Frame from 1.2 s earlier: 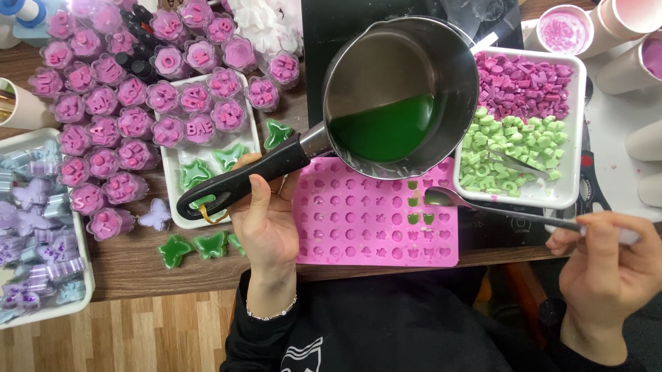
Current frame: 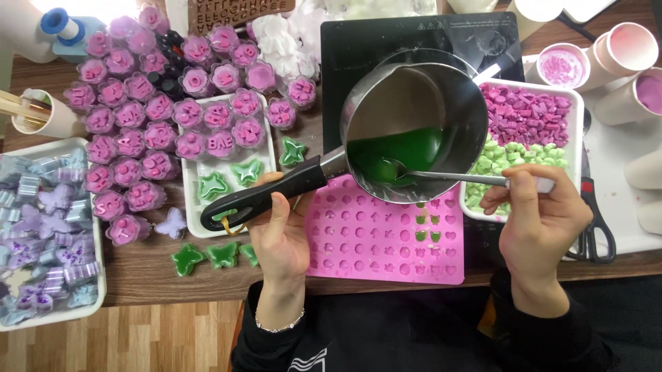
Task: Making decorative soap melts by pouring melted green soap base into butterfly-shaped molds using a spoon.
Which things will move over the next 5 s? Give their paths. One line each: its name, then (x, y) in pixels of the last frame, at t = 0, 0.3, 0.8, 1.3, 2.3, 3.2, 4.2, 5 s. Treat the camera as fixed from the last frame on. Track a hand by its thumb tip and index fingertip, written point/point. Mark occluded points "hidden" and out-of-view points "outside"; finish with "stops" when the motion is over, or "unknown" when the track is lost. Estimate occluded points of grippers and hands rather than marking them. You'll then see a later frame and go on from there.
long metal spoon: (465, 178) (471, 171) (522, 201) (526, 222) (526, 221) (526, 223) (486, 182) (483, 195)
right hand: (523, 172)/(508, 177) (547, 166)/(531, 172) (608, 197)/(592, 210) (604, 221)/(587, 231) (605, 218)/(589, 228) (601, 217)/(583, 228) (551, 181)/(537, 186) (560, 189)/(547, 199)

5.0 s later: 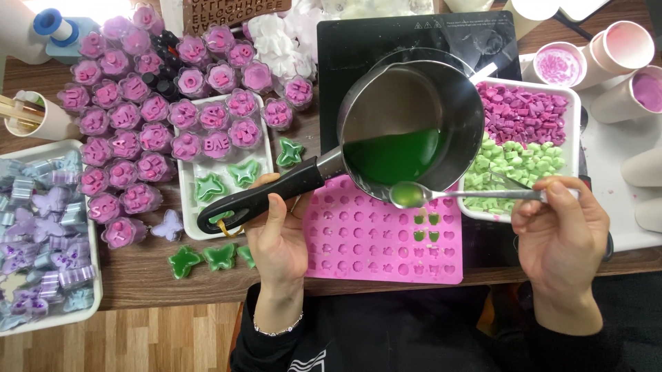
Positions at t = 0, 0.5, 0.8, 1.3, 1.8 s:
long metal spoon: (479, 194) (501, 227) (499, 236) (497, 243) (501, 243)
right hand: (556, 189)/(543, 198) (574, 221)/(559, 228) (572, 227)/(557, 235) (568, 233)/(549, 238) (573, 233)/(554, 237)

